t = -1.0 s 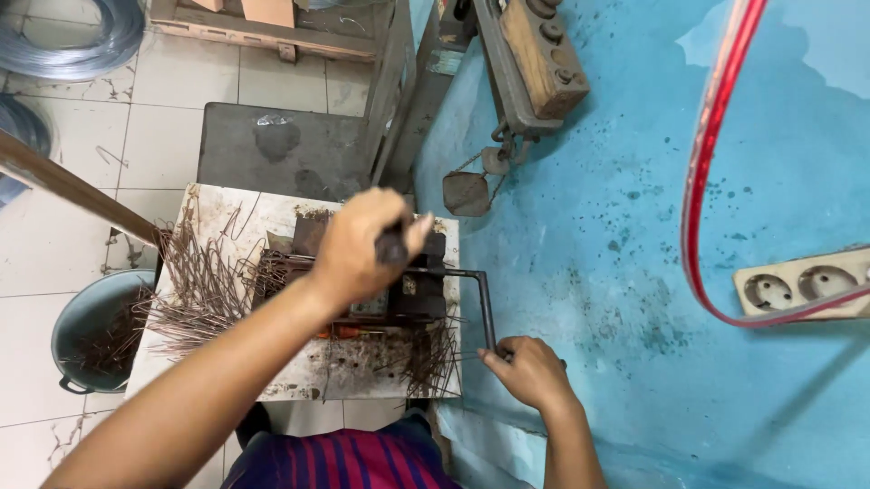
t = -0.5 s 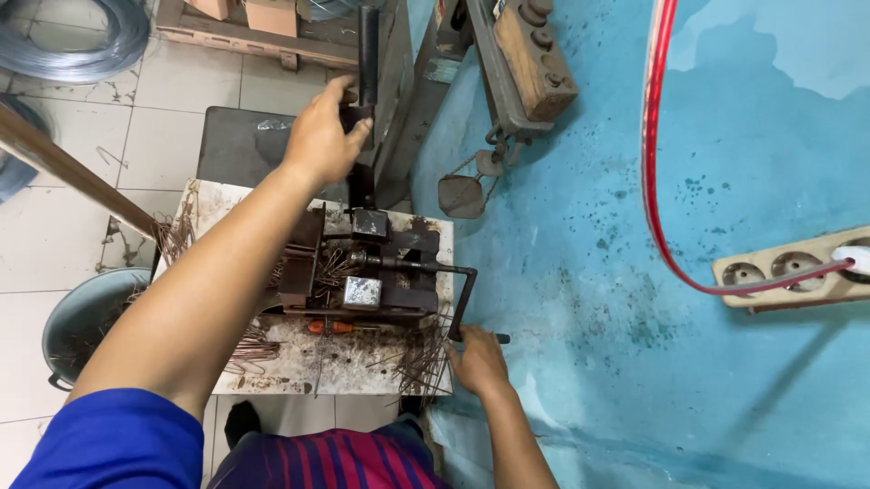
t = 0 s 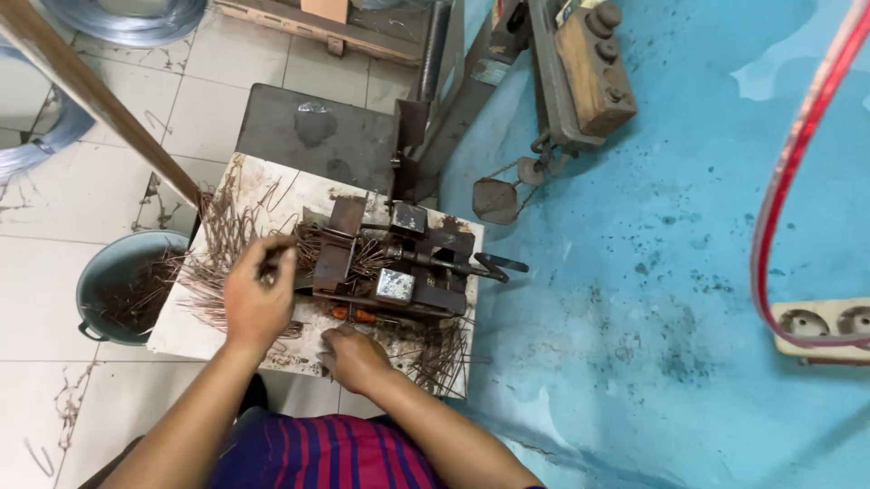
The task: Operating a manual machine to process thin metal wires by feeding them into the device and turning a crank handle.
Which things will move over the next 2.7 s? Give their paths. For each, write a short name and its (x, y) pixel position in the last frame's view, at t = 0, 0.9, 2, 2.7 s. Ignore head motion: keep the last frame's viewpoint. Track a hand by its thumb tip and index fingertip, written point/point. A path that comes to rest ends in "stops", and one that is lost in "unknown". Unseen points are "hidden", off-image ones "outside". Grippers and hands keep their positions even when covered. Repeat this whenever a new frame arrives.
thin copper wire piece: hidden hidden (388, 302) (373, 244)
left hand: (292, 252)/(295, 241) (257, 337)/(252, 328) (366, 264)/(368, 260) (338, 269)/(338, 233)
right hand: (321, 357)/(323, 337) (302, 331)/(304, 326) (421, 315)/(417, 310) (413, 253)/(414, 259)

